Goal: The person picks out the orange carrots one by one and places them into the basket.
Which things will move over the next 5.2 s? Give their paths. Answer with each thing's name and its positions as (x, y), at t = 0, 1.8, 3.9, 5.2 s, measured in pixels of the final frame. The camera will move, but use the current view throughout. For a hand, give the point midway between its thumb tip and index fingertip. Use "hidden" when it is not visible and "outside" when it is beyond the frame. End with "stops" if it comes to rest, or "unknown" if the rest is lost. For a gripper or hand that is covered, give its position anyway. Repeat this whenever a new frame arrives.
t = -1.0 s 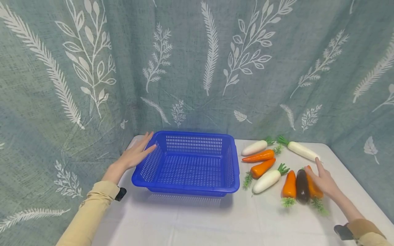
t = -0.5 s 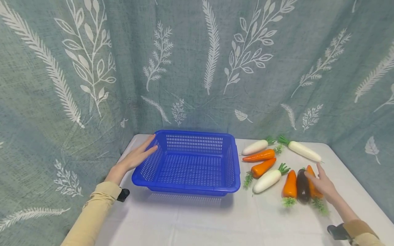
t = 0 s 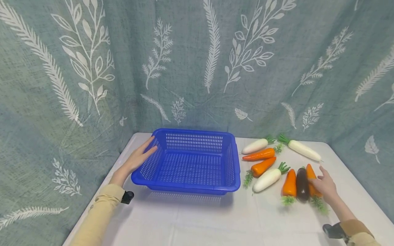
orange carrot with green leaves: (313, 183) (313, 182) hidden (248, 152)

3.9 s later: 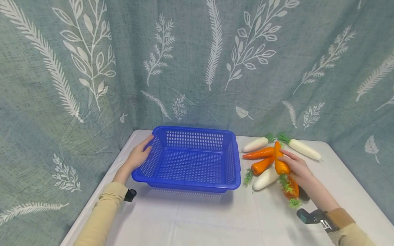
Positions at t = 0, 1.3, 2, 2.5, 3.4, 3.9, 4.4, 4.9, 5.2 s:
orange carrot with green leaves: hidden (249, 151) (228, 149) (218, 151) (203, 157) (198, 159) (198, 163) (192, 167) (190, 167)

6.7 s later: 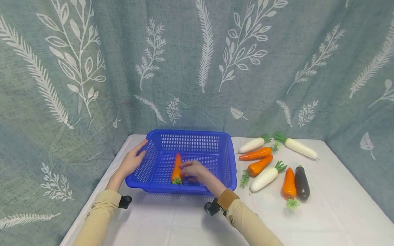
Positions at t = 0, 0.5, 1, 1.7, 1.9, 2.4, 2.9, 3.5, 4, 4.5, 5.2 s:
orange carrot with green leaves: (289, 185) (289, 185) (289, 185) (289, 185) (289, 185) (289, 185) (289, 185) (289, 185) (289, 185) (284, 184) (278, 182)
right hand: (172, 169) (173, 166) (177, 161) (191, 154) (198, 153) (217, 148) (241, 146) (267, 157) unknown

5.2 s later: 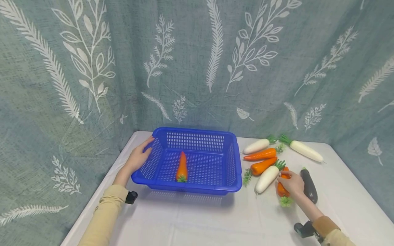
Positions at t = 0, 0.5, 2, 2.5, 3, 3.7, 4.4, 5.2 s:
orange carrot with green leaves: (284, 184) (284, 184) (284, 181) (281, 176) (276, 170) (264, 165) (248, 158) (227, 156)

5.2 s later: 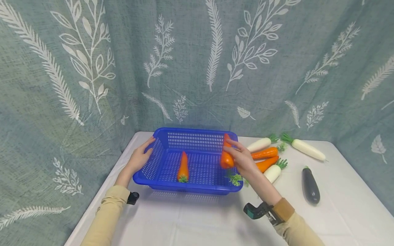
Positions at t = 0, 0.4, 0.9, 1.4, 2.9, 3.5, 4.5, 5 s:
orange carrot with green leaves: (227, 154) (220, 152) (212, 155) (203, 155) (193, 169) (192, 170) (187, 169) (188, 169)
right hand: (217, 143) (212, 142) (204, 145) (195, 145) (184, 163) (184, 166) stops

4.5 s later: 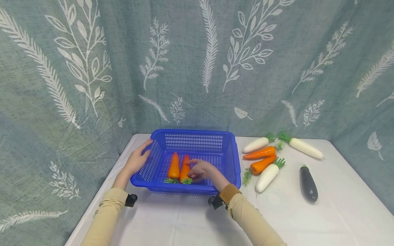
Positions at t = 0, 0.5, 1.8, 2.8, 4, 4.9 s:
right hand: (179, 169) (180, 169) (181, 166) (187, 158) (203, 151) (243, 152)

